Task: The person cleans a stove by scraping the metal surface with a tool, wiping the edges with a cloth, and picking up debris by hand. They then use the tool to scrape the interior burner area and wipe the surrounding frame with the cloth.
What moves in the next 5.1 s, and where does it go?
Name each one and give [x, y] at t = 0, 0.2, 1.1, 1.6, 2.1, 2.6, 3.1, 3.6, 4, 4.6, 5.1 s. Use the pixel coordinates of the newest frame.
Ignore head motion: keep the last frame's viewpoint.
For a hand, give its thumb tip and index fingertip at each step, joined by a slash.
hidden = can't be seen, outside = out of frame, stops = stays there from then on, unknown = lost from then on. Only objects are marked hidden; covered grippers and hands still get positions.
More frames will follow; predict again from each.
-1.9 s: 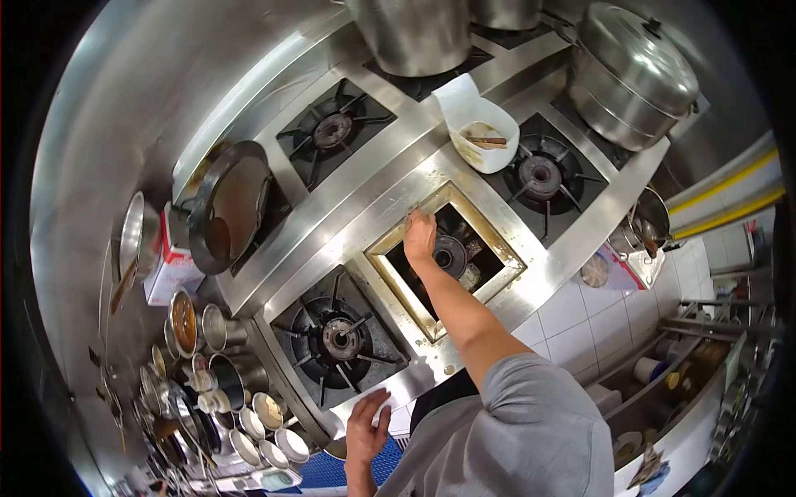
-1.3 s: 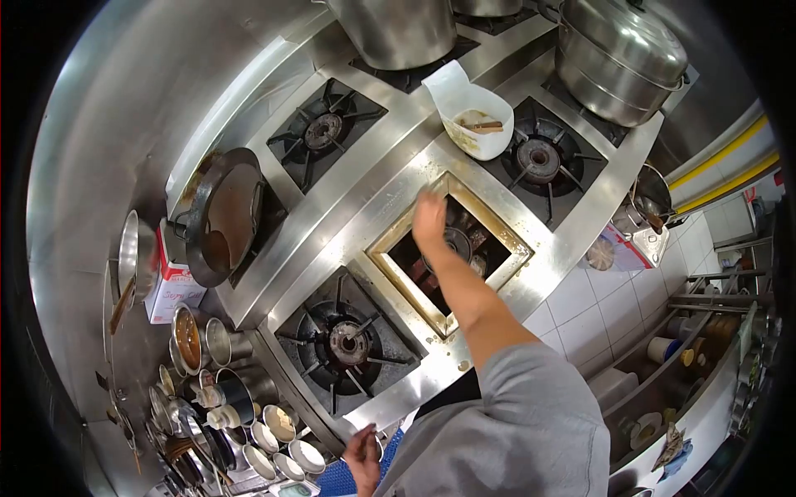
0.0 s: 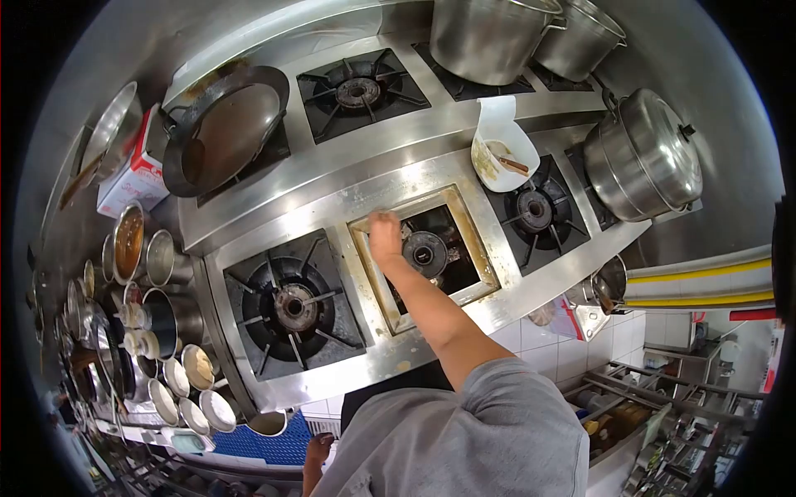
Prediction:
small dirty scouring cloth: [368, 222] [357, 227] [482, 266] [482, 261] [484, 264] [472, 257] [470, 229] [454, 208] [442, 193] hidden hidden
left hand: [329, 436]/[328, 434] [326, 430]/[324, 427] [358, 424]/[357, 420] [348, 424]/[349, 422] [354, 424]/[354, 421] [341, 421]/[344, 419] [358, 427]/[360, 425] [357, 424]/[356, 421] [381, 438]/[381, 435] [357, 422]/[356, 419] [359, 433]/[361, 430]
right hand: [380, 225]/[377, 220] [364, 239]/[356, 230] [483, 277]/[479, 271] [481, 272]/[481, 268] [483, 273]/[484, 271] [476, 256]/[476, 254] [468, 246]/[468, 244] [468, 240]/[466, 232] [452, 206]/[453, 204] [482, 280]/[484, 279] [436, 308]/[439, 304]

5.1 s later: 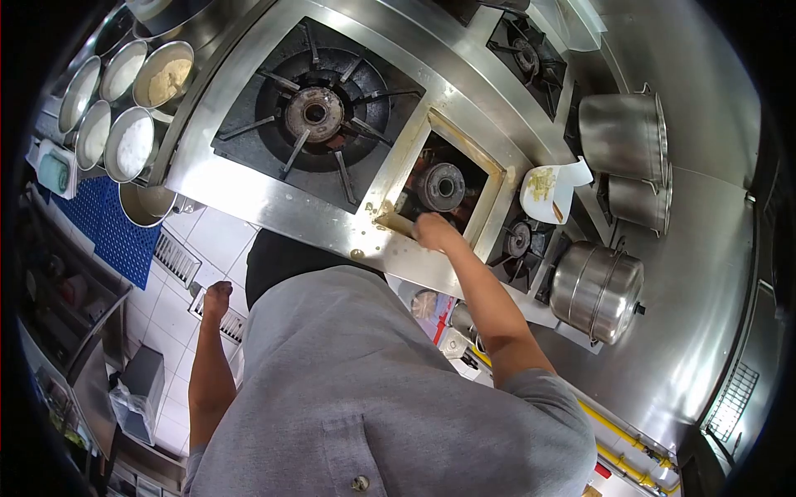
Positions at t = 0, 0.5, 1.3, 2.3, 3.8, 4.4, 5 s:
small dirty scouring cloth: hidden [392, 222] [393, 210] hidden [495, 156] [515, 179] [562, 196]
left hand: [227, 286]/[228, 284] [223, 276]/[223, 273] [237, 294]/[234, 293] [245, 311]/[244, 311] [249, 291]/[244, 275] [261, 290]/[259, 281] [274, 307]/[273, 297]
right hand: [419, 234]/[422, 233] [398, 224]/[395, 218] [394, 214]/[390, 207] [430, 144]/[431, 133] [485, 167]/[480, 152] [504, 183]/[500, 183] [564, 198]/[565, 198]

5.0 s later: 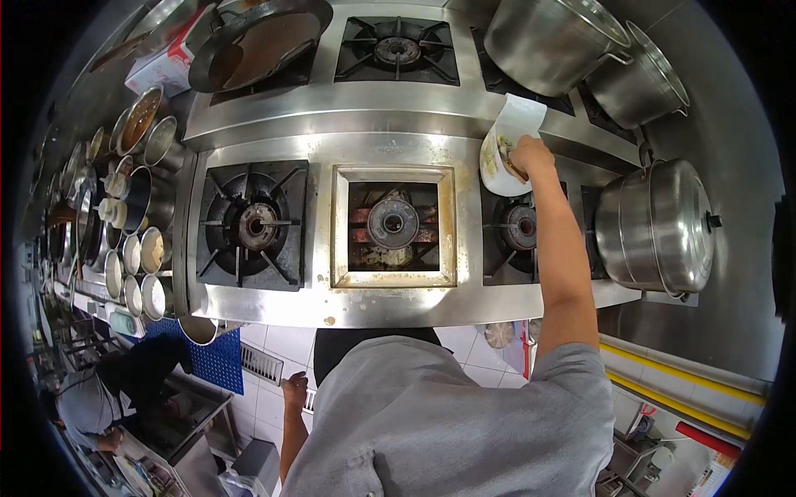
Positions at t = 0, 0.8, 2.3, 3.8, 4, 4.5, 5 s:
wooden-handled metal scraper: [516, 168] [421, 258] [374, 257] [377, 257] [379, 256] [372, 259] [367, 261]
left hand: [304, 380]/[304, 373] [281, 359]/[282, 353] [262, 355]/[265, 350] [266, 358]/[268, 353] [268, 365]/[272, 361] stops
right hand: [520, 153]/[526, 152] [438, 269]/[436, 260] [372, 270]/[374, 272] [370, 267]/[377, 270] [384, 268]/[388, 269] [383, 268]/[390, 269] [377, 266]/[386, 266]

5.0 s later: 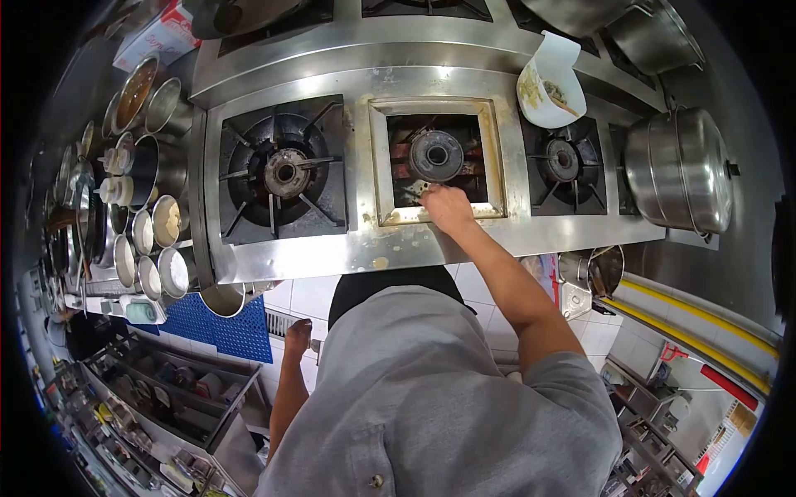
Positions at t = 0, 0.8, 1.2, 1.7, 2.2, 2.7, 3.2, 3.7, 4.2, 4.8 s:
wooden-handled metal scraper: [417, 195] [484, 182] [483, 177] [477, 178] [484, 182] [477, 151] [474, 152] [480, 191] [478, 190] [473, 188]
left hand: [309, 326]/[310, 321] [322, 286]/[321, 279] [306, 339]/[308, 338] [306, 301]/[306, 296] [306, 321]/[307, 315] [312, 306]/[312, 301] [313, 319]/[315, 312] [312, 315]/[313, 310] [302, 305]/[304, 300] [304, 316]/[306, 311]
right hand: [427, 199]/[434, 200] [485, 197]/[487, 194] [485, 186]/[486, 184] [483, 187]/[484, 181] [482, 189]/[485, 186] [484, 145]/[480, 143] [478, 154]/[478, 158] [488, 210]/[486, 198] [481, 206]/[481, 192] [475, 206]/[480, 196]

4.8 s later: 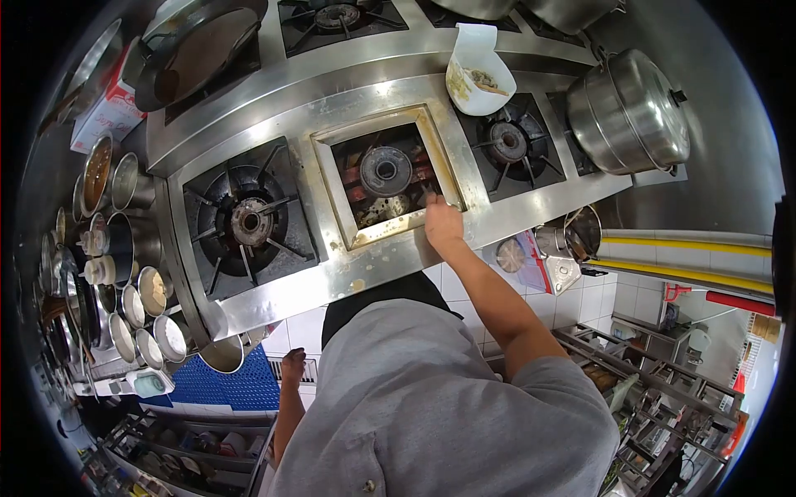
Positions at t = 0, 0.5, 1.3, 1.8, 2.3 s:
wooden-handled metal scraper: [427, 191] [424, 192] [435, 192] [433, 185] [394, 212]
right hand: [433, 208]/[435, 198] [433, 208]/[432, 195] [449, 209]/[443, 197] [450, 201]/[442, 190] [407, 228]/[401, 214]

